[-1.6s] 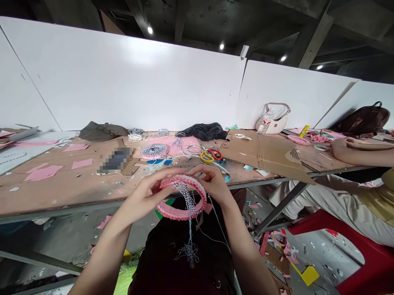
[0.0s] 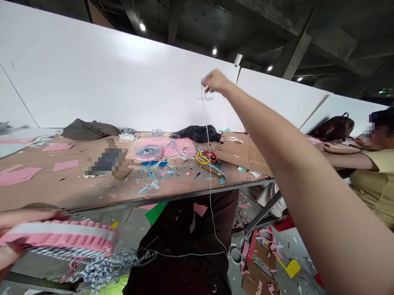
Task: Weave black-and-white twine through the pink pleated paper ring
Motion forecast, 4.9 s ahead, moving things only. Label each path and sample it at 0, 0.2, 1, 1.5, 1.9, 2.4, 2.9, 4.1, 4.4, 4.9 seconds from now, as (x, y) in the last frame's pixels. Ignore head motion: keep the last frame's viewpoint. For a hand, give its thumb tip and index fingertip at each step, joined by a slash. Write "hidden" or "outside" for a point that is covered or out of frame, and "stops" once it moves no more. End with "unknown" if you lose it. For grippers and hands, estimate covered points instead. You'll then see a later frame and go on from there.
pink pleated paper ring: hidden hidden (174, 223) (170, 227) (167, 200) (149, 193) (117, 189) (131, 187) (132, 187) (171, 226)
long black-and-white twine: (139, 258) (143, 258) (176, 258) (174, 250) (182, 215) (204, 209) (202, 204) (194, 216) (197, 217) (181, 234)
right hand: (202, 84)/(202, 91) (196, 127)/(193, 124) (180, 207)/(170, 193) (198, 175)/(195, 173) (180, 216)/(183, 209) (216, 199)/(218, 202) (252, 189)/(252, 202) (197, 210)/(197, 208) (202, 213)/(202, 214) (181, 196)/(170, 185)

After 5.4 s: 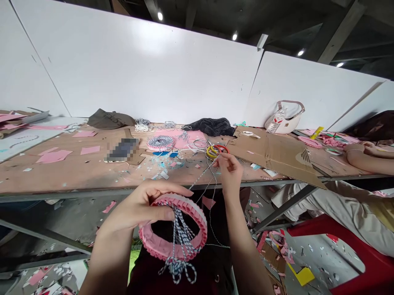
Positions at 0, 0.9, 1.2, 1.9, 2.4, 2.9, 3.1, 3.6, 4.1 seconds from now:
pink pleated paper ring: (173, 228) (179, 200) (175, 196) hidden hidden (156, 208) (175, 216) (165, 238) (179, 211)
long black-and-white twine: (179, 254) (183, 204) (186, 194) (211, 190) (176, 185) (168, 239) (181, 246) (162, 259) (169, 230)
left hand: (182, 214)/(191, 195) (182, 177)/(186, 171) (180, 178)/(181, 169) unknown
right hand: (219, 156)/(216, 156) (176, 205)/(182, 193) (195, 195)/(192, 188) (245, 182)/(226, 198) (275, 195)/(278, 185) (238, 187)/(230, 181) (183, 194)/(172, 193) (262, 168)/(260, 167) (206, 194)/(203, 186)

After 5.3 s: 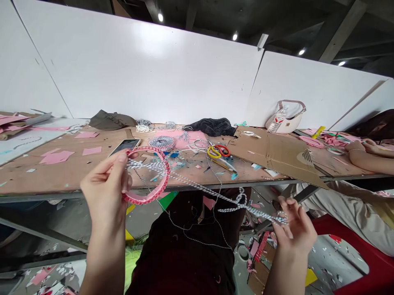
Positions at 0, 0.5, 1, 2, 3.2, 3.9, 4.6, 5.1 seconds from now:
pink pleated paper ring: (145, 175) (119, 170) (162, 213) (174, 222) (162, 245) (164, 238) stops
long black-and-white twine: (237, 202) (196, 225) (176, 236) (188, 244) (173, 263) (178, 254) (177, 250) (179, 261)
left hand: (128, 158)/(131, 154) (94, 161)/(98, 159) (167, 188)/(173, 184) (181, 204)/(187, 195) (152, 233)/(160, 219) (167, 207)/(172, 203) (164, 209)/(172, 204) (161, 214)/(169, 208)
right hand: (293, 207)/(283, 203) (326, 213)/(314, 216) unknown

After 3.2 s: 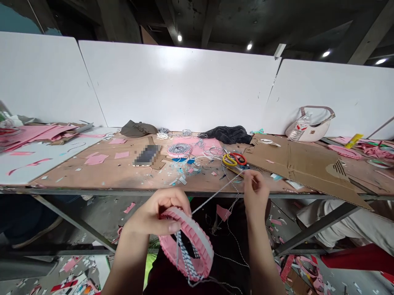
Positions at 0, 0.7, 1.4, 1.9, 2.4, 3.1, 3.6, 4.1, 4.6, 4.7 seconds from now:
pink pleated paper ring: (187, 243) (189, 237) (187, 237) (189, 237) (188, 231) (192, 229) (197, 209) (198, 201) (206, 213) (208, 223)
long black-and-white twine: (191, 266) (197, 257) (196, 254) (202, 261) (203, 254) (204, 249) (216, 231) (215, 237) (222, 233) (219, 241)
left hand: (179, 230)/(183, 219) (191, 208)/(194, 206) (188, 210)/(194, 207) (185, 214)/(192, 210) (192, 207)/(195, 204) (195, 205)/(199, 203) (200, 187)/(199, 187) (199, 182)/(198, 182) (208, 191)/(207, 190) (210, 198)/(209, 197)
right hand: (246, 172)/(241, 175) (224, 184)/(217, 189) (232, 182)/(224, 183) (206, 223)/(195, 206) (200, 202)/(199, 200) (217, 183)/(213, 185) (229, 221)/(223, 218) (222, 276)/(225, 274) (243, 229)/(236, 223) (234, 203)/(224, 194)

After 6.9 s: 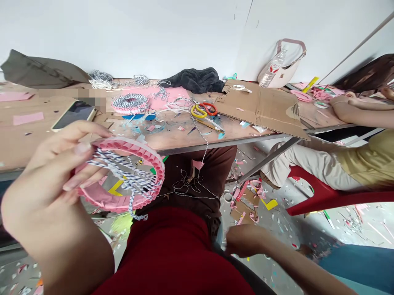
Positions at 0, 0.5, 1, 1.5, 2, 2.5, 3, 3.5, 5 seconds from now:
pink pleated paper ring: hidden (105, 174) (121, 180) (139, 194) (139, 206) (99, 236) (107, 224) (128, 196) hidden
long black-and-white twine: (135, 184) (124, 182) (136, 187) (151, 196) (168, 198) (195, 156) (181, 175) (142, 196) hidden
right hand: (220, 253)/(230, 259) (216, 253)/(222, 263) (215, 227)/(224, 234) (160, 152)/(158, 154) (230, 117)/(228, 119) (273, 127)/(273, 127) (215, 128)/(210, 126) (142, 162)/(139, 165) unknown

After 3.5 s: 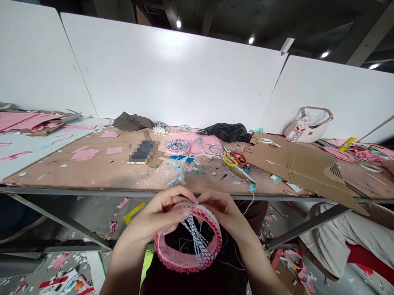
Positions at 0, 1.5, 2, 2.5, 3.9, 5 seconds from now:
pink pleated paper ring: (188, 238) hidden hidden (193, 167) hidden hidden
long black-and-white twine: (198, 242) hidden hidden (189, 166) hidden hidden

